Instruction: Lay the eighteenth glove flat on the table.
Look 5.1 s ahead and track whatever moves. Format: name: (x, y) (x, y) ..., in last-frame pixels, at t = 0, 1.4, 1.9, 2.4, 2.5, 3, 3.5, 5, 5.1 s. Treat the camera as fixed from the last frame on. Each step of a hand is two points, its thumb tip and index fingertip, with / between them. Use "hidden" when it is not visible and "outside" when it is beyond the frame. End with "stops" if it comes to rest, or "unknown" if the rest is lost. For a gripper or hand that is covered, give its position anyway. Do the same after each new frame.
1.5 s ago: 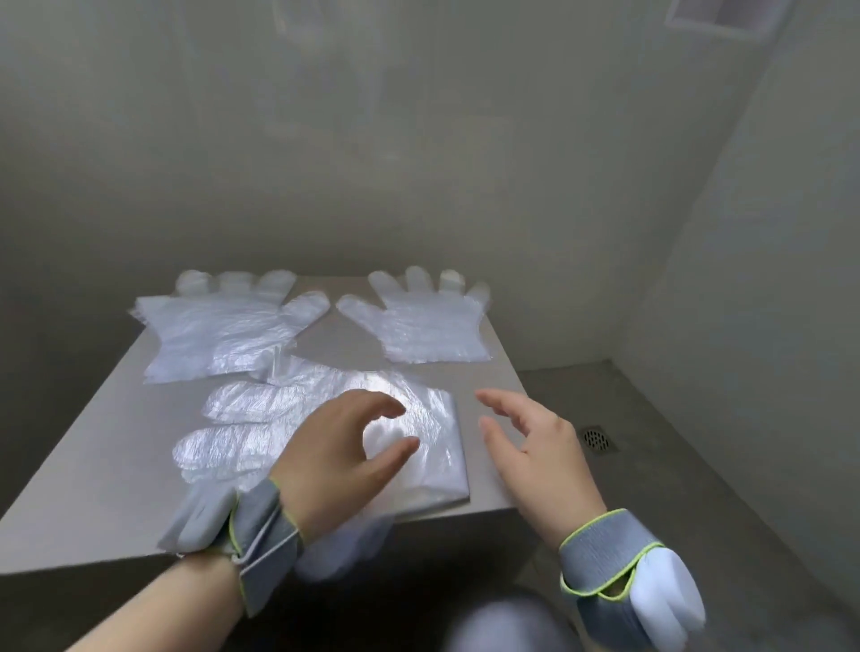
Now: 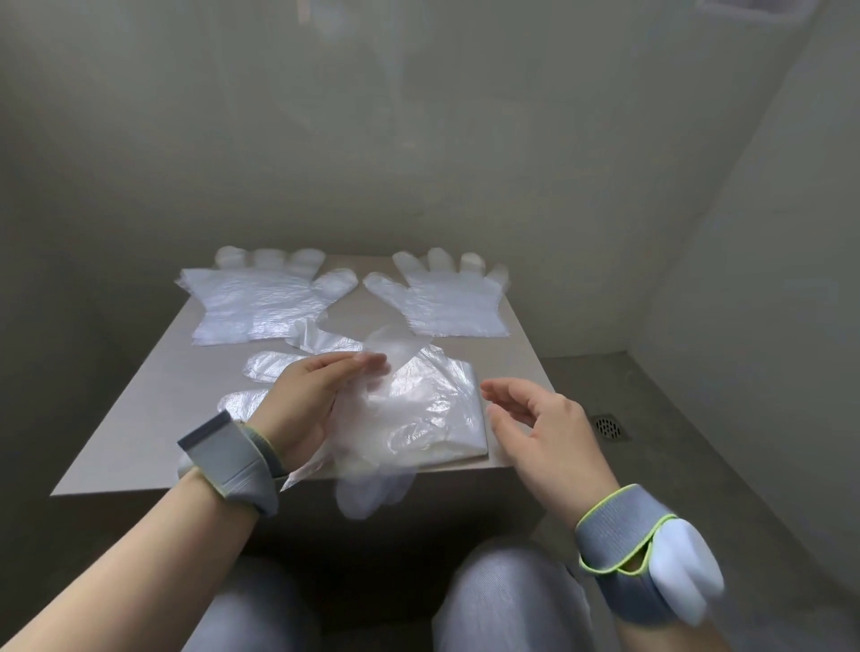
clear plastic glove: (383, 410) (268, 326) (245, 334) (265, 314) (291, 289) (261, 194) (266, 268) (255, 297) (254, 297)
left hand: (376, 359)/(389, 358) (205, 274)/(225, 270) (194, 221)/(197, 189) (223, 191)/(229, 198) (229, 175)/(227, 179) (186, 139)/(186, 135) (183, 258)/(175, 245) (227, 307)/(215, 276) (228, 304)/(216, 282)
right hand: (490, 407)/(475, 385) (341, 250)/(337, 264) (301, 240)/(306, 253) (351, 248)/(365, 198) (326, 285)/(326, 258) (329, 218)/(260, 278) (334, 242)/(333, 251) (297, 263)/(301, 273) (296, 265)/(301, 277)

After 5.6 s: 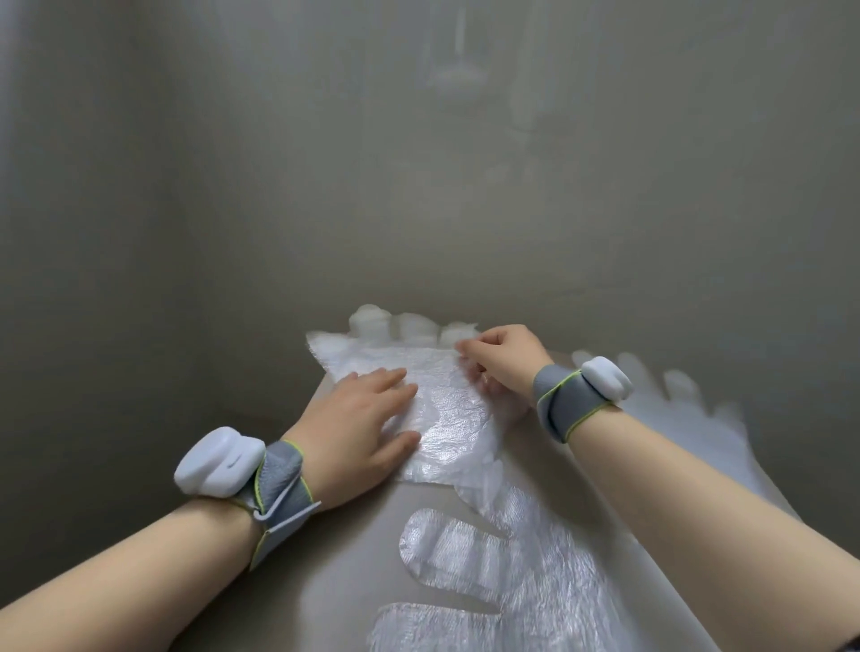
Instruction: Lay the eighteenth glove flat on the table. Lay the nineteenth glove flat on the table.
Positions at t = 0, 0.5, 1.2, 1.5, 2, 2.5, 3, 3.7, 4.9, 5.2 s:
clear plastic glove: (419, 401) (419, 401) (423, 400) (425, 405) (430, 406) (431, 404) (429, 402) (408, 385) stops
left hand: (423, 429)/(419, 384) (421, 437)/(417, 402) (417, 436)/(425, 390) (415, 429)/(423, 387) (419, 427)/(425, 384) (422, 439)/(427, 393) (420, 435)/(423, 388) (547, 606)/(520, 478) outside outside
right hand: (455, 345)/(462, 367) (466, 335)/(469, 323) (448, 344)/(428, 334) (406, 345)/(388, 340) (412, 338)/(371, 332) (415, 333)/(378, 321) (531, 406)/(485, 398) outside/(698, 612) outside outside

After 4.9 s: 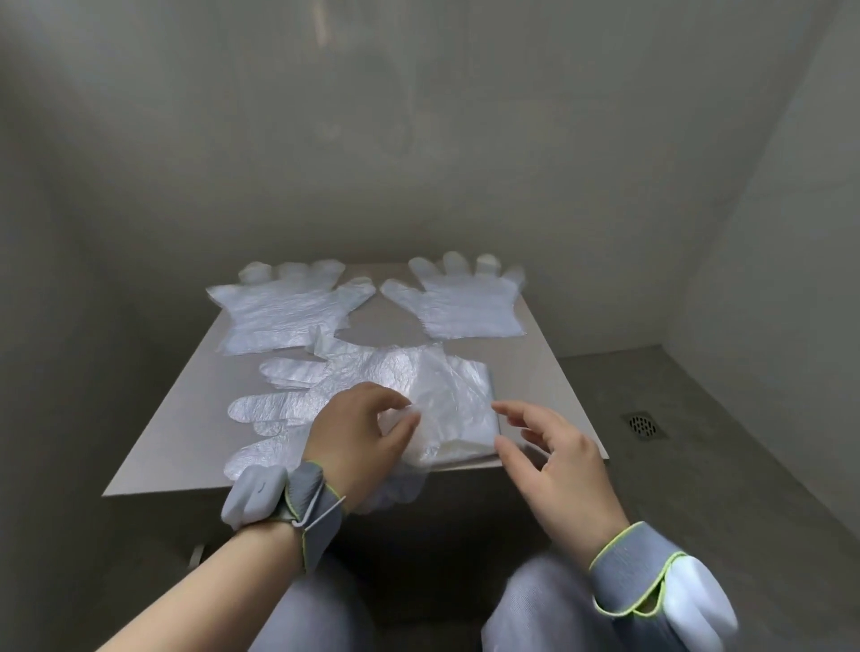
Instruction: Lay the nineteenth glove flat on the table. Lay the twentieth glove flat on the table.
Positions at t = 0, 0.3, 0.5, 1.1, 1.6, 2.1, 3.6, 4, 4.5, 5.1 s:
clear plastic glove: (417, 410) (415, 415) (410, 417) (379, 411) (442, 348) (489, 290) (466, 302) stops
left hand: (421, 404)/(413, 407) (403, 389)/(407, 401) (400, 383)/(408, 395) (401, 356)/(414, 364) (439, 251)/(436, 253) (469, 186)/(469, 191) (443, 305)/(445, 317) (447, 311)/(444, 330) (446, 312)/(449, 326) (443, 308)/(447, 299)
right hand: (494, 437)/(487, 404) (490, 433)/(481, 400) (479, 416)/(469, 383) (451, 360)/(444, 339) (501, 275)/(505, 281) (535, 194)/(529, 198) (499, 318)/(489, 310) (503, 319)/(494, 315) (508, 321)/(512, 337) (511, 319)/(501, 320)

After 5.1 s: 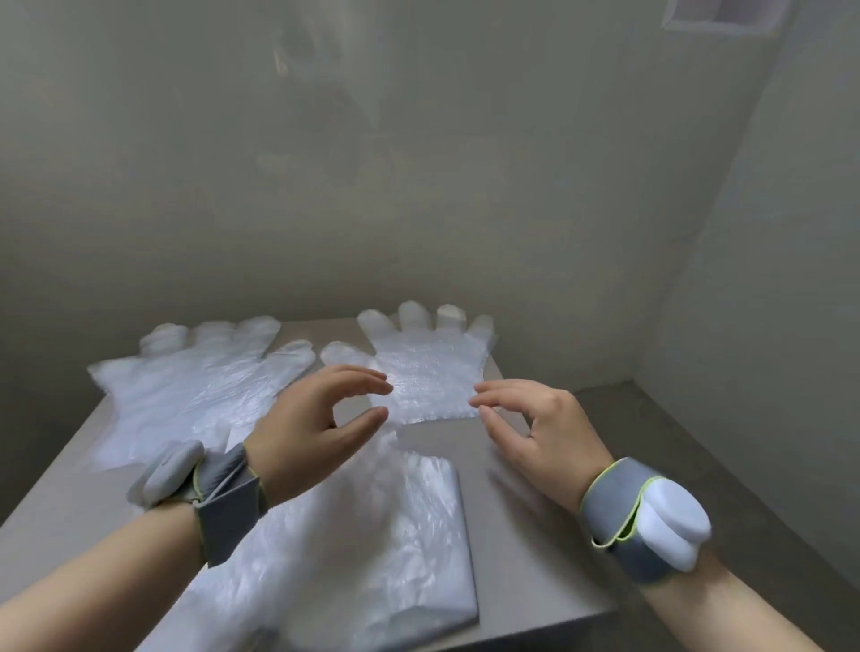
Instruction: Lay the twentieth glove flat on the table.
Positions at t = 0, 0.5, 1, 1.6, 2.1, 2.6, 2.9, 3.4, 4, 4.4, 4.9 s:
clear plastic glove: hidden (339, 544) (339, 544) (334, 590) (288, 594) (236, 571) (205, 579) (114, 533) (164, 518) (161, 482) (96, 493)
left hand: (392, 402)/(398, 383) (400, 587)/(390, 505) (393, 573)/(392, 552) (334, 544)/(341, 551) (273, 530)/(277, 525) (227, 516)/(247, 507) (164, 517)/(211, 502) outside/(35, 401) (2, 393)/(77, 350) outside/(21, 316) outside
right hand: (481, 408)/(469, 405) (521, 566)/(507, 551) (559, 613)/(543, 593) (505, 587)/(483, 573) (404, 592)/(391, 557) (399, 548)/(399, 528) (358, 530)/(360, 458) (242, 401)/(225, 399) (270, 347)/(269, 346) (228, 351)/(243, 347) (195, 297)/(189, 305)

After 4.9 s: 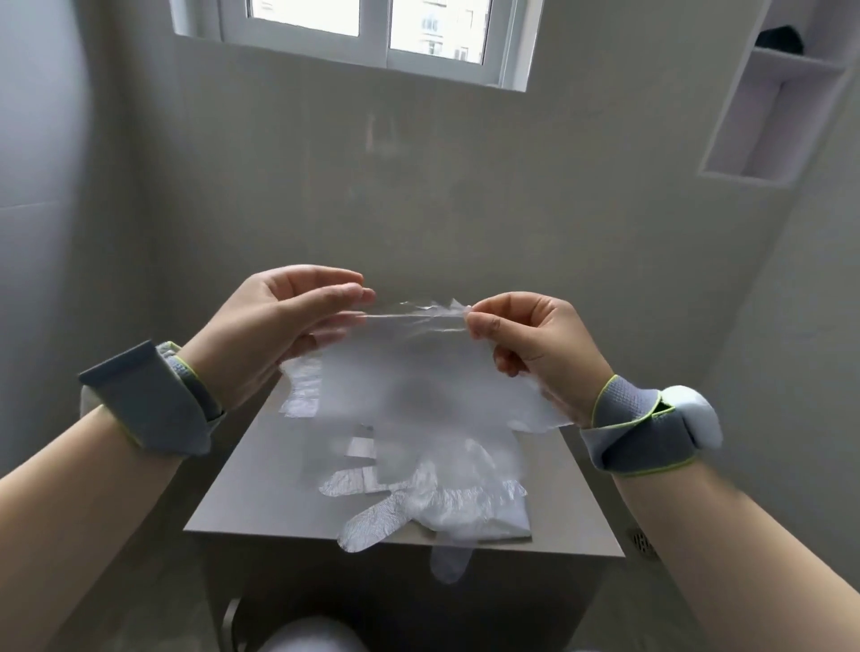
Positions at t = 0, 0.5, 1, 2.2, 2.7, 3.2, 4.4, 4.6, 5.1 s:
clear plastic glove: (417, 383) (433, 398) (424, 418) (482, 431) (459, 436) (404, 425) (339, 351) (337, 370) (333, 376)
left hand: (367, 295)/(369, 282) (429, 294)/(427, 292) (438, 307)/(435, 306) (520, 462)/(485, 380) (411, 387)/(425, 397) (336, 378)/(341, 374) (305, 367)/(304, 341) (311, 384)/(311, 365) (312, 386)/(305, 364)
right hand: (468, 316)/(469, 319) (454, 308)/(456, 313) (458, 324)/(458, 324) (494, 361)/(490, 368) (485, 338)/(486, 345) (428, 328)/(435, 331) (354, 277)/(347, 277) (349, 314)/(344, 313) (368, 388)/(360, 390)

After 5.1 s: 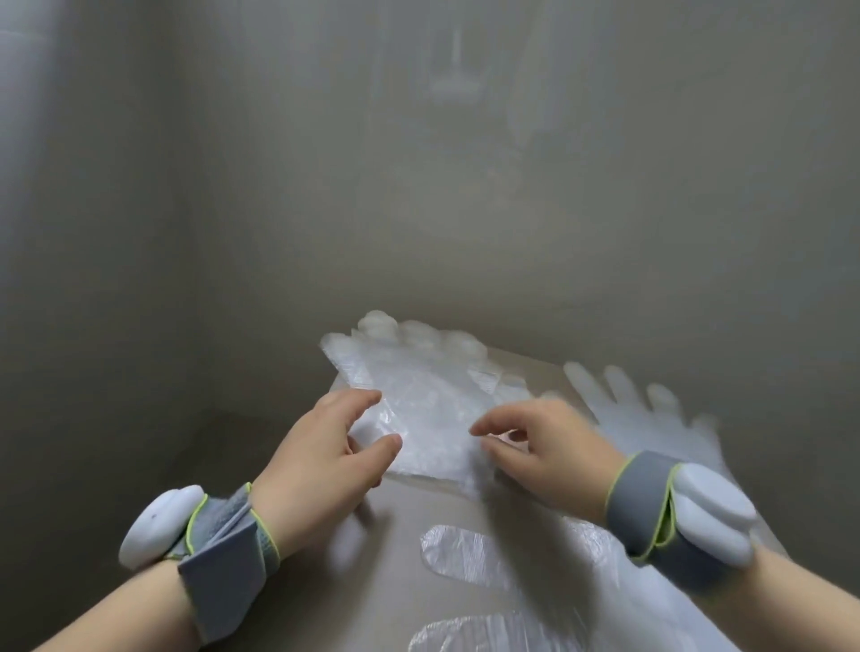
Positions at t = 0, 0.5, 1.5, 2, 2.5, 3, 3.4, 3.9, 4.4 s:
clear plastic glove: (423, 397) (425, 400) (413, 403) (411, 412) (416, 411) (431, 404) (425, 404) stops
left hand: (394, 420)/(383, 372) (390, 435)/(385, 386) (370, 360)/(375, 363) (381, 331)/(382, 330) (374, 314)/(367, 269) (416, 421)/(395, 410) (417, 420)/(405, 393) stops
right hand: (482, 432)/(465, 427) (475, 449)/(471, 439) (468, 453)/(447, 422) (474, 450)/(445, 429) (475, 447)/(452, 428) (493, 377)/(483, 355) (467, 345)/(456, 320) (413, 348)/(419, 323) (408, 343)/(414, 313)

